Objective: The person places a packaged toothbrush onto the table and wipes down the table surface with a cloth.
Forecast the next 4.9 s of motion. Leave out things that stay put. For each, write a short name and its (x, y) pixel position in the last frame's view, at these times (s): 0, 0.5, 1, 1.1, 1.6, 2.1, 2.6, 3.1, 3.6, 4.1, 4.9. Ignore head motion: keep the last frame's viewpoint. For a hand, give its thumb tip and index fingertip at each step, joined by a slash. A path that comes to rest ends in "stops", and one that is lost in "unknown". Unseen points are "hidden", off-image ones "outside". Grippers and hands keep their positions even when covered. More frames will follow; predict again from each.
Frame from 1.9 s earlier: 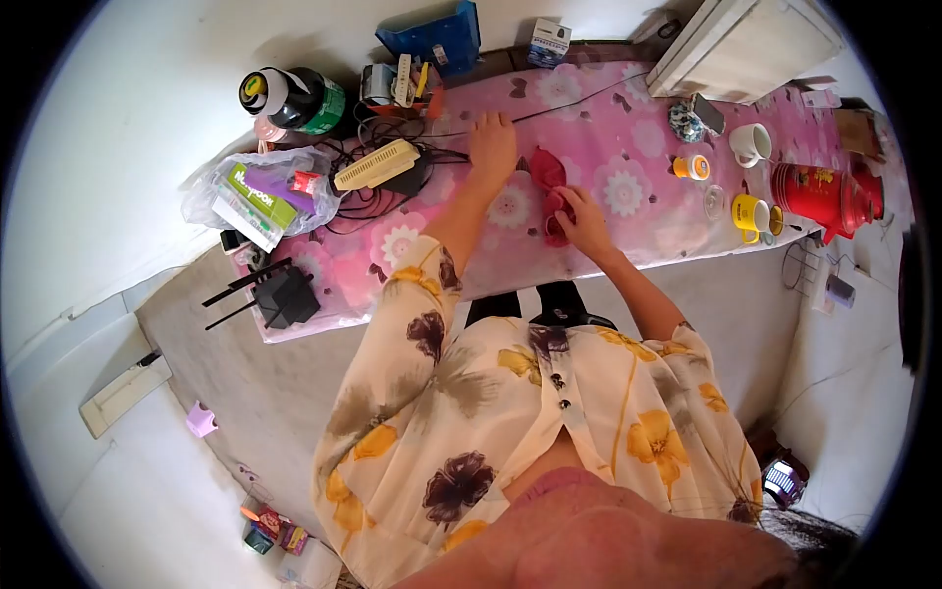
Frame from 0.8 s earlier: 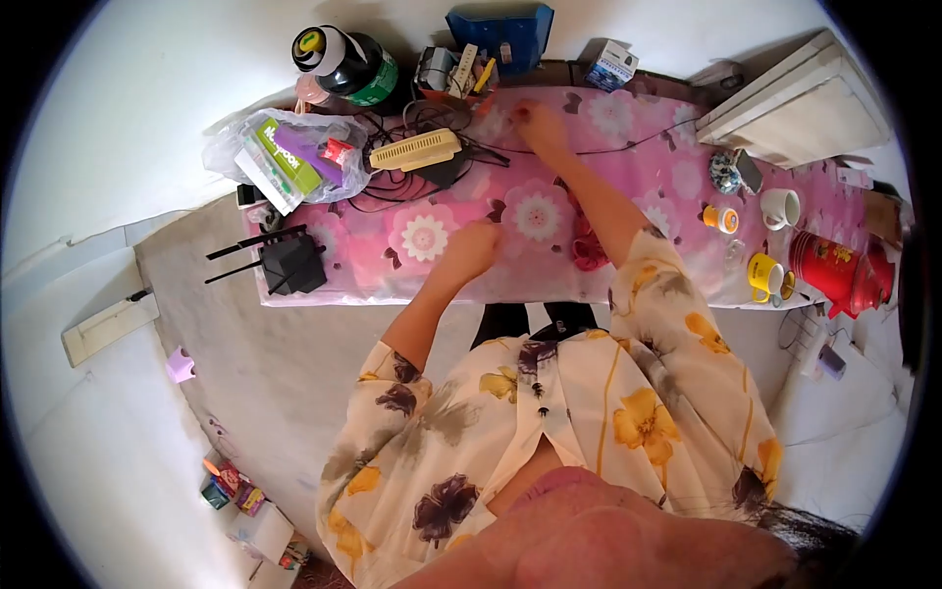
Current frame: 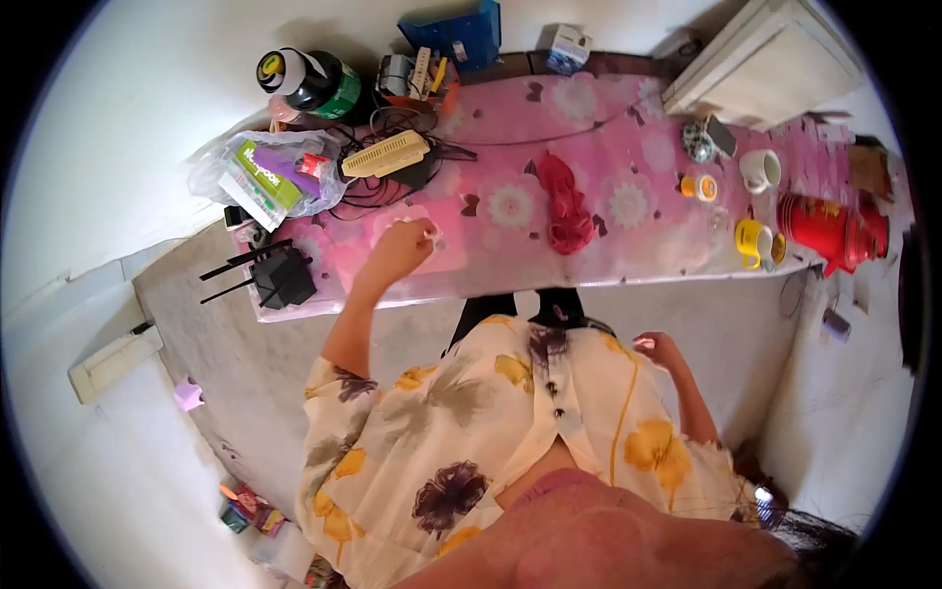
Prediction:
red cloth: (564, 203) (564, 203) (564, 203) (564, 203) (562, 205) (545, 180) (569, 97) (513, 72) (569, 88) (676, 175) (669, 209)
thin black cable: (559, 137) (559, 137) (559, 137) (559, 137) (559, 137) (560, 116) (553, 111) (555, 110) (561, 115) (563, 112) (553, 112)
left hand: (430, 235)/(431, 221) (400, 51)/(396, 38) (412, 60)/(404, 59) (414, 54)/(408, 49) (516, 192)/(518, 177) (509, 133)/(511, 124) (501, 128)/(504, 117) (507, 122)/(509, 117) (504, 123)/(507, 118) (498, 121)/(499, 117) (606, 207)/(627, 195)
right hand: (635, 335)/(630, 327) (573, 230)/(569, 218) (579, 224)/(577, 215) (571, 205)/(571, 195) (569, 226)/(563, 195) (534, 202)/(527, 177) (555, 123)/(553, 101) (507, 113)/(504, 90) (537, 118)/(533, 96) (633, 193)/(643, 179) (610, 221)/(613, 200)

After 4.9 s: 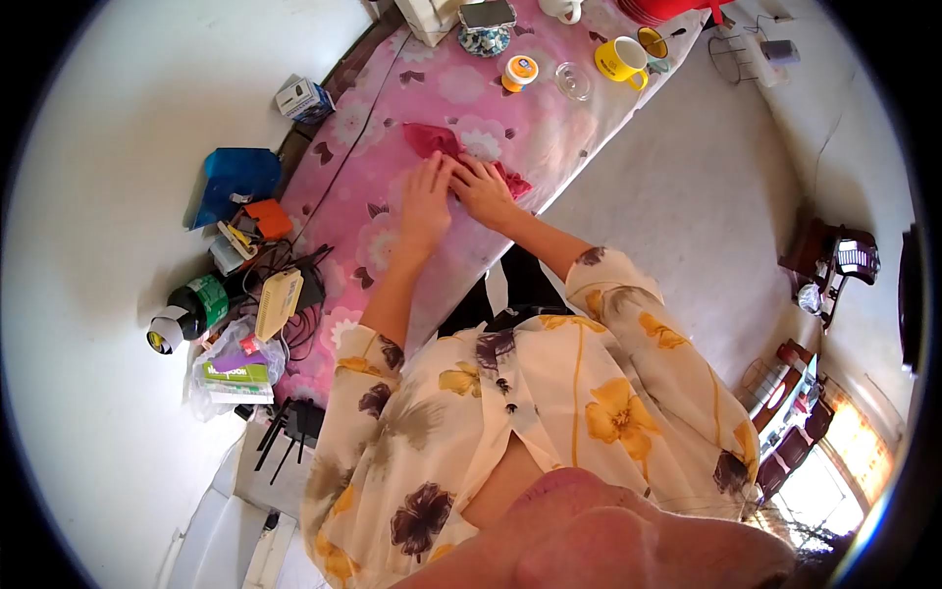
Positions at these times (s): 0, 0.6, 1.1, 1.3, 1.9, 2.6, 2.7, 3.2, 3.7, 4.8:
red cloth: (459, 155) (629, 224) (620, 244) (597, 219) (457, 169) (414, 116) (412, 110) (401, 96) (409, 84) (359, 75)
left hand: (442, 186)/(448, 159) (514, 208)/(507, 178) (580, 217)/(581, 217) (539, 202)/(541, 203) (462, 193)/(437, 171) (415, 121)/(394, 105) (411, 114)/(391, 99) (407, 113)/(384, 96) (363, 104)/(355, 102) (364, 108)/(359, 103)
right hand: (468, 184)/(452, 167) (645, 197)/(627, 188) (628, 237)/(619, 220) (627, 205)/(616, 190) (503, 182)/(478, 171) (447, 139)/(432, 117) (446, 138)/(430, 117) (416, 108)/(404, 88) (397, 121)/(382, 99) (360, 99)/(338, 80)

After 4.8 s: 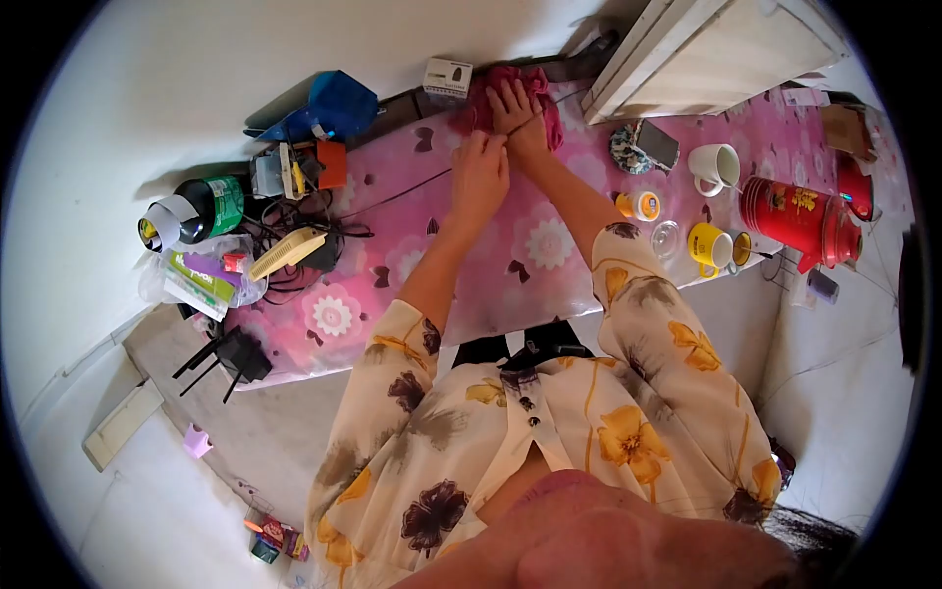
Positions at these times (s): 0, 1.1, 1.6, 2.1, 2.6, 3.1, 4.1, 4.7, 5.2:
red cloth: (512, 97) (513, 95) (525, 88) (508, 95) (510, 83) (502, 86) (513, 107) (507, 94) (508, 76)
small white box: (446, 81) (446, 81) (446, 81) (446, 81) (448, 80) (388, 94) stops
left hand: (503, 145)/(502, 135) (493, 132)/(492, 124) (504, 139)/(502, 134) (509, 154)/(508, 148) (474, 95)/(418, 81) (424, 98)/(364, 109) (489, 168)/(485, 164) (461, 123)/(463, 111) (467, 118)/(462, 107)
right hand: (494, 118)/(490, 85) (496, 120)/(488, 95) (545, 81)/(540, 71) (494, 123)/(484, 94) (496, 109)/(482, 84) (497, 108)/(482, 79) (515, 135)/(499, 119) (547, 166)/(539, 148) (502, 91)/(501, 67)

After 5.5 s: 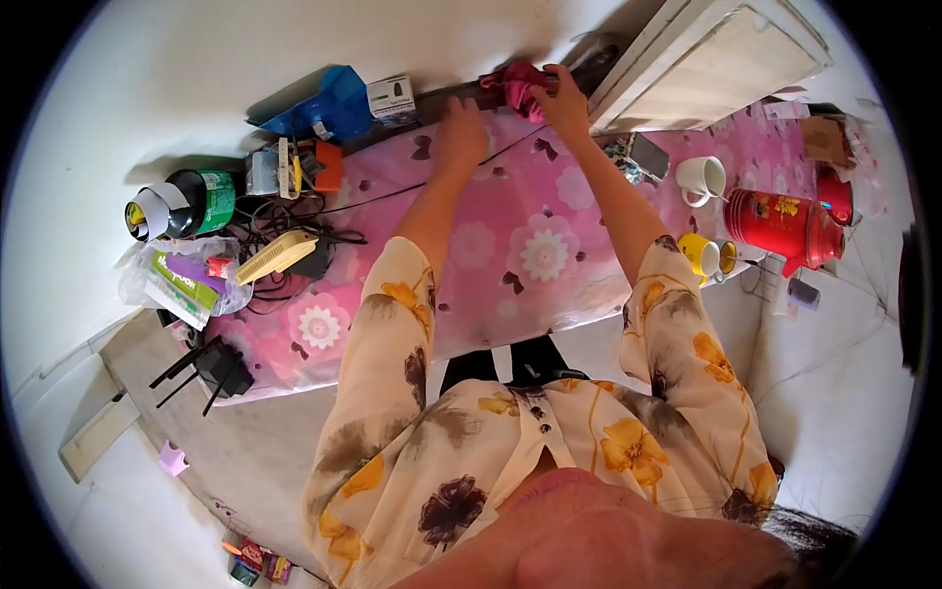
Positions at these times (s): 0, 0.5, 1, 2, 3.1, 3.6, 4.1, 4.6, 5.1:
red cloth: (520, 87) (508, 82) (502, 84) (506, 91) (483, 96) (493, 92) (524, 84) (508, 87) (466, 95)
left hand: (475, 123)/(467, 110) (478, 121)/(475, 112) (478, 119)/(475, 115) (479, 126)/(478, 123) (478, 148)/(482, 121) (474, 144)/(481, 124) (471, 145)/(481, 122) (488, 155)/(481, 120) (485, 155)/(474, 127)
right hand: (532, 80)/(543, 67) (493, 104)/(481, 93) (503, 106)/(513, 101) (516, 97)/(512, 90) (492, 96)/(492, 88) (493, 98)/(494, 92) (516, 95)/(524, 85) (490, 102)/(492, 90) (437, 112)/(441, 99)

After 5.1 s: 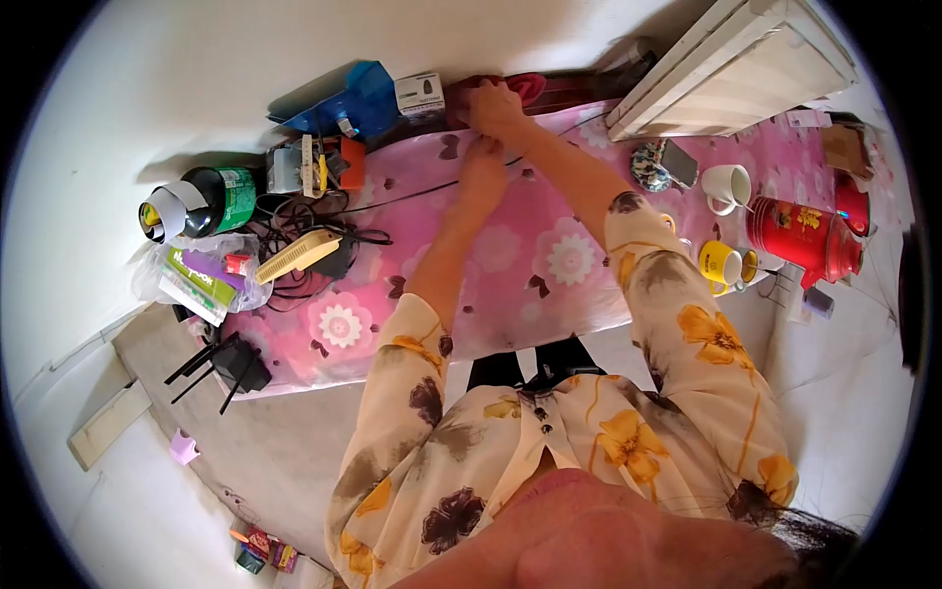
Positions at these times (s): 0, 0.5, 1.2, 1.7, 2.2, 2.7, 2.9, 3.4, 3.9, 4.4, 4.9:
red cloth: (495, 93) (490, 96) (526, 97) (510, 97) (528, 98) (521, 107) (520, 101) (536, 99) (523, 101) (530, 93) (555, 83)
left hand: (515, 156)/(504, 127) (511, 157)/(505, 130) (508, 118)/(500, 114) (503, 117)/(496, 111) (501, 115)/(499, 111) (500, 120)/(497, 115) (499, 116)/(495, 111) (496, 116)/(495, 112) (497, 116)/(494, 113) (496, 112)/(495, 109) (507, 144)/(505, 124)
right hand: (465, 110)/(469, 96) (479, 110)/(480, 102) (526, 110)/(527, 108) (523, 127)/(519, 109) (545, 123)/(548, 104) (500, 109)/(509, 95) (515, 124)/(507, 103) (558, 109)/(552, 100) (527, 116)/(516, 103) (528, 112)/(517, 103) (552, 93)/(547, 78)

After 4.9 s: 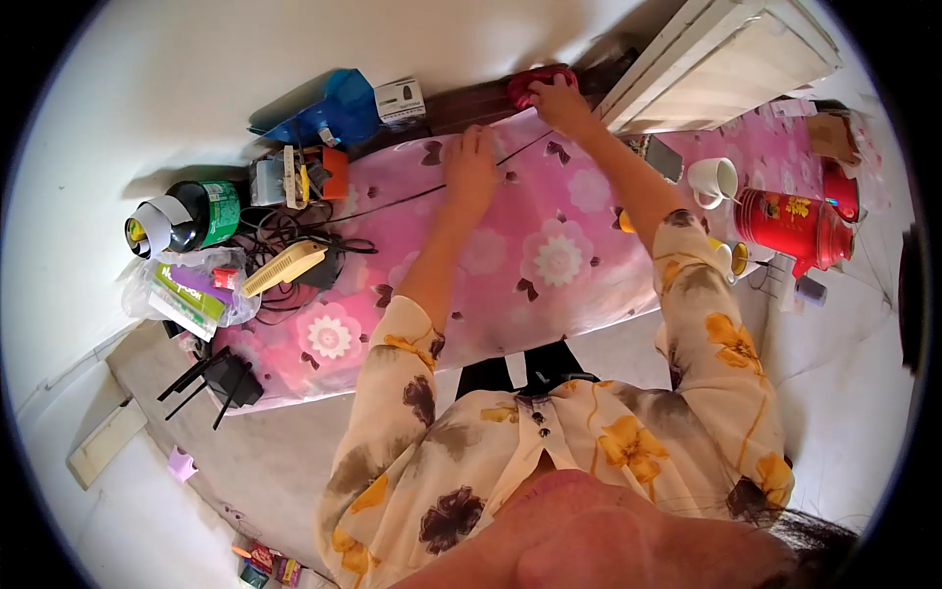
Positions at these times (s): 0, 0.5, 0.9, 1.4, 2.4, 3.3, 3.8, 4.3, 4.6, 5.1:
red cloth: (536, 84) (519, 97) (529, 91) (498, 90) (426, 110) (416, 112) (501, 86) (551, 80) (538, 83) (527, 85)
small white box: (399, 102) (399, 102) (399, 102) (399, 102) (388, 208) (366, 202) (372, 144) (400, 124) (396, 113) (402, 115)
left hand: (489, 148)/(486, 127) (478, 150)/(482, 126) (482, 157)/(481, 129) (432, 103)/(375, 115) (418, 209)/(368, 201) (396, 202)/(343, 197) (398, 149)/(350, 145) (428, 130)/(377, 123) (428, 117)/(369, 115) (456, 168)/(441, 155)
right hand: (534, 94)/(528, 80) (521, 101)/(532, 100) (521, 105)/(523, 101) (496, 103)/(484, 85) (406, 125)/(400, 115) (418, 115)/(418, 106) (501, 94)/(507, 83) (555, 99)/(553, 89) (538, 94)/(533, 89) (521, 104)/(513, 91)

